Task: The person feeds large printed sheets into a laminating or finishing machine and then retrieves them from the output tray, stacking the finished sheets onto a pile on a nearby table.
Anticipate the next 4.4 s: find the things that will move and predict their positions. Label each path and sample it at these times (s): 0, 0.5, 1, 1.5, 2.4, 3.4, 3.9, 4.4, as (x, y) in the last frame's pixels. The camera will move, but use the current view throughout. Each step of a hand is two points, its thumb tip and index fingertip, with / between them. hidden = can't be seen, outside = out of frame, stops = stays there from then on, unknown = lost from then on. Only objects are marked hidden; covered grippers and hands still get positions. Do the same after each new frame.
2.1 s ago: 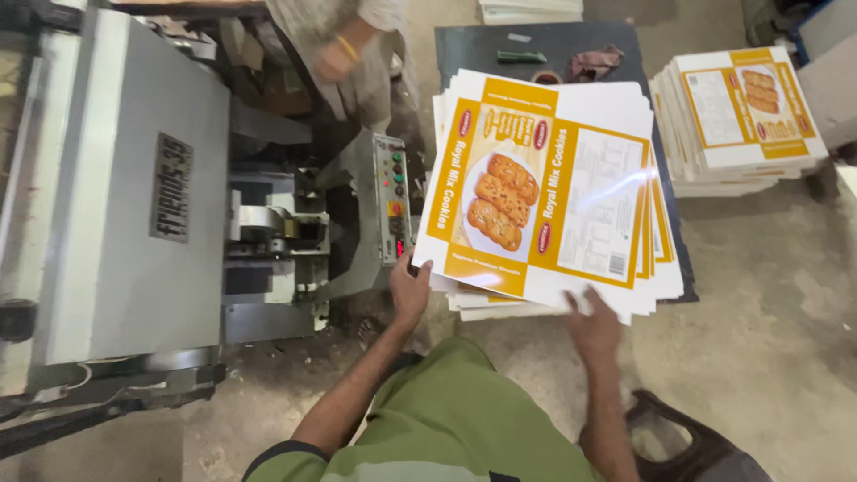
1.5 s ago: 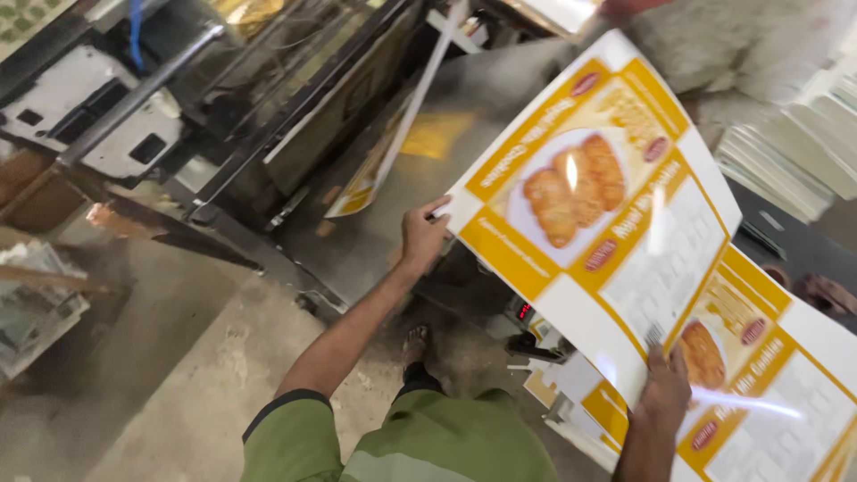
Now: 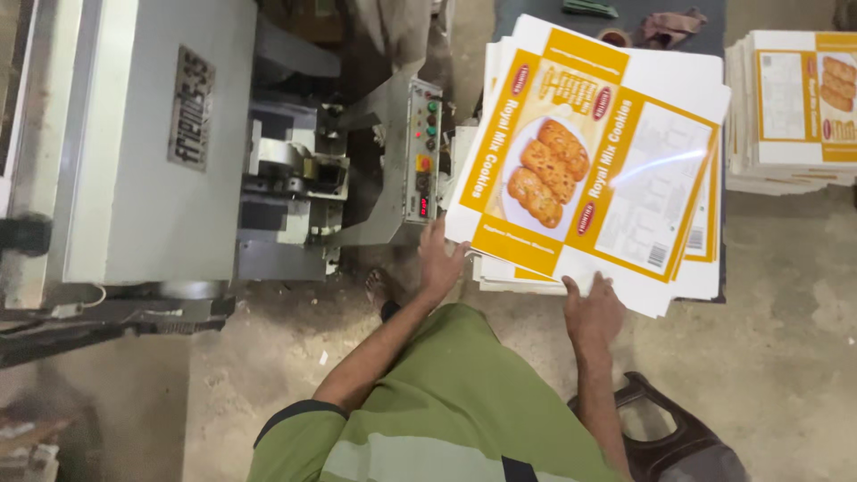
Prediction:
printed cookie box sheet: (587, 163) (458, 138) (268, 149) (188, 143) hidden hidden hidden hidden
printed cookie box sheet: hidden (620, 175) (620, 175) (620, 175) (546, 179) (266, 146) hidden hidden
printed cookie box sheet: hidden hidden hidden hidden (629, 185) (629, 185) (629, 185) (554, 154)
left hand: (466, 246)/(445, 217) (318, 177)/(299, 147) (209, 252)/(198, 239) (124, 248)/(127, 252) (424, 206)/(418, 191) (188, 250)/(181, 241) (108, 208)/(109, 198) (452, 243)/(441, 226)
right hand: (572, 284)/(603, 278) (566, 257)/(564, 240) (367, 202)/(383, 182) (294, 203)/(297, 182) (599, 269)/(617, 265) (333, 201)/(342, 187) (506, 215)/(535, 204) (551, 263)/(576, 254)

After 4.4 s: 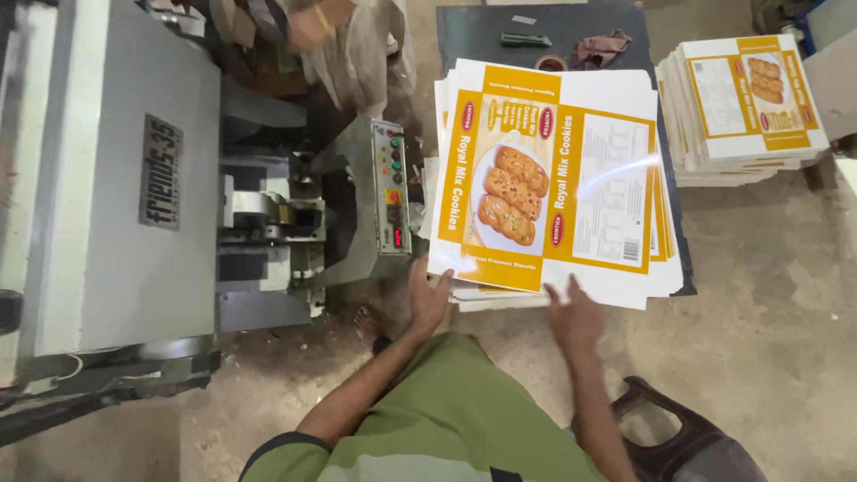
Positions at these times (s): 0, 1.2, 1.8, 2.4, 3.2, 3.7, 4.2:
printed cookie box sheet: (546, 185) (282, 187) hidden hidden hidden hidden hidden
printed cookie box sheet: hidden (568, 189) (568, 189) (528, 168) (291, 174) (189, 180) hidden
printed cookie box sheet: hidden hidden hidden hidden (440, 176) (440, 176) (518, 162)
left hand: (450, 276)/(438, 259) (207, 284)/(204, 276) (238, 219)/(240, 210) (421, 225)/(416, 206) (206, 273)/(197, 264) (113, 252)/(110, 239) (425, 252)/(403, 231)
right hand: (551, 292)/(575, 281) (335, 239)/(349, 233) (541, 217)/(541, 206) (587, 276)/(635, 266) (348, 223)/(360, 209) (344, 219)/(344, 201) (529, 270)/(559, 264)

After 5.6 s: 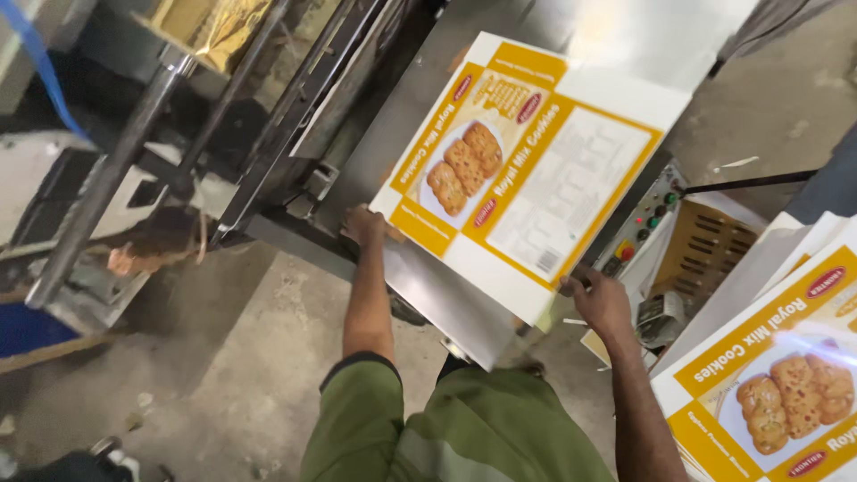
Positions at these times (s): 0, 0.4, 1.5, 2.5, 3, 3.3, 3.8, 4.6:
printed cookie box sheet: (790, 388) (790, 388) (623, 175) hidden hidden hidden hidden hidden
printed cookie box sheet: hidden hidden (807, 358) (807, 358) (834, 347) (817, 336) (574, 138) (447, 98)
left hand: (382, 206)/(374, 206) (457, 215)/(465, 203) (452, 207)/(454, 186) (408, 178)/(413, 164) (650, 329)/(645, 300) (702, 290)/(708, 258) (424, 183)/(423, 163) (359, 130)/(363, 120)
right hand: (569, 281)/(578, 268) (743, 410)/(783, 420) (688, 326)/(698, 309) (711, 356)/(745, 352) (728, 437)/(755, 446) (787, 455)/(785, 444) (627, 248)/(652, 235) (632, 298)/(647, 282)

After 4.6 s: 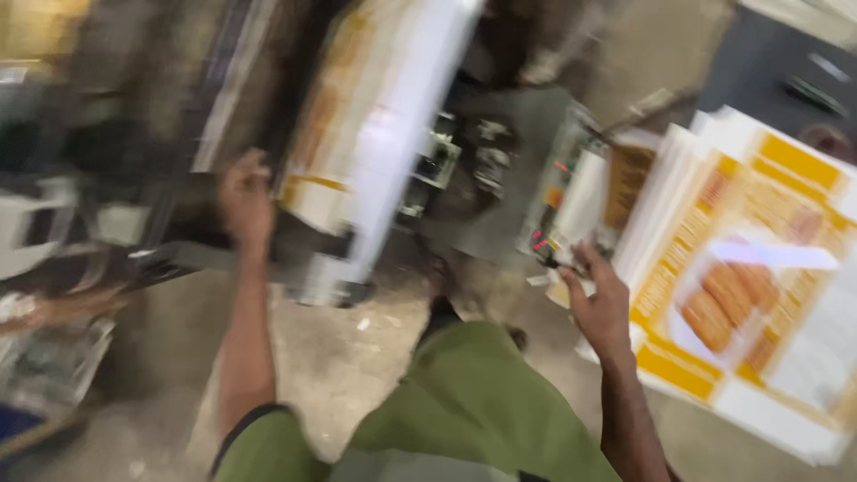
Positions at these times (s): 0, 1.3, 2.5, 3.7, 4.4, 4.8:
printed cookie box sheet: (757, 288) (530, 107) hidden hidden hidden hidden
printed cookie box sheet: hidden (724, 270) (771, 251) (431, 118) hidden hidden
left hand: (257, 166)/(260, 155) (368, 202)/(366, 180) (525, 228)/(524, 209) (333, 190)/(328, 175) (235, 133)/(237, 119) (567, 272)/(551, 240)
right hand: (566, 273)/(579, 253) (595, 247)/(612, 229) (724, 357)/(763, 371) (506, 196)/(525, 180) (604, 302)/(587, 291) (696, 358)/(744, 365)

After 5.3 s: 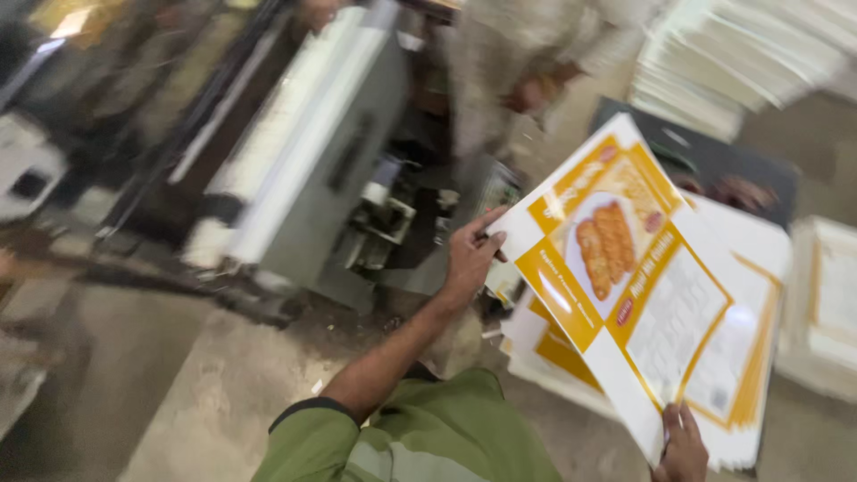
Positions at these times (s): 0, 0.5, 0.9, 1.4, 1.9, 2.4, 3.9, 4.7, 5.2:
printed cookie box sheet: (623, 274) (426, 185) (411, 188) (380, 171) (343, 150) (295, 124) hidden hidden hidden
printed cookie box sheet: (723, 335) (723, 335) (723, 335) (723, 335) (618, 278) (515, 179) hidden hidden hidden
printed cookie box sheet: hidden hidden hidden hidden hidden (648, 285) (639, 283) (430, 148) (376, 153)
left hand: (502, 239)/(503, 215) (311, 228)/(311, 216) (295, 228)/(296, 220) (324, 171)/(330, 162) (513, 293)/(513, 271) (367, 199)/(369, 180) (509, 311)/(501, 285) (333, 204)/(332, 190) (290, 215)/(290, 207)
right hand: (665, 404)/(671, 389) (459, 227)/(481, 213) (436, 238)/(451, 239) (603, 322)/(641, 321) (618, 392)/(642, 396) (577, 281)/(582, 273) (594, 381)/(626, 390) (497, 230)/(516, 216) (426, 222)/(439, 220)

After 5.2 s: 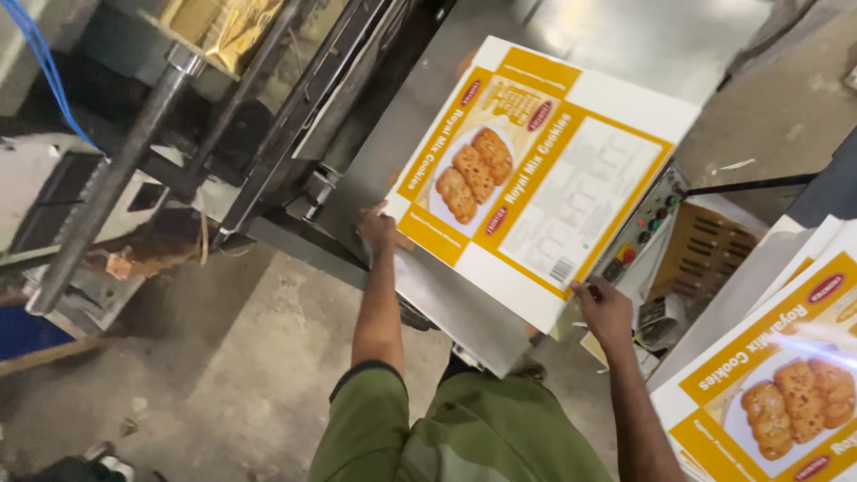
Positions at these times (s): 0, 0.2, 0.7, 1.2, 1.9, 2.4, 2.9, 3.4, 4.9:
printed cookie box sheet: (529, 185) (503, 172) hidden hidden hidden hidden hidden hidden hidden
printed cookie box sheet: (783, 388) (783, 388) (839, 388) (842, 412) (540, 174) (480, 130) hidden hidden hidden
printed cookie box sheet: hidden hidden hidden (786, 363) (786, 363) (786, 363) (826, 393) (828, 392) hidden
left hand: (386, 212)/(386, 200) (378, 203)/(370, 188) (626, 326)/(620, 300) (689, 345)/(694, 319) (408, 212)/(406, 199) (364, 182)/(365, 172) (648, 364)/(642, 332) (694, 326)/(703, 298) (534, 245)/(544, 238)
right hand: (576, 283)/(589, 276) (551, 305)/(555, 280) outside outside (585, 279)/(601, 270) (608, 292)/(619, 273) (730, 456)/(768, 471) (820, 480)/(796, 458) (829, 436)/(841, 433)

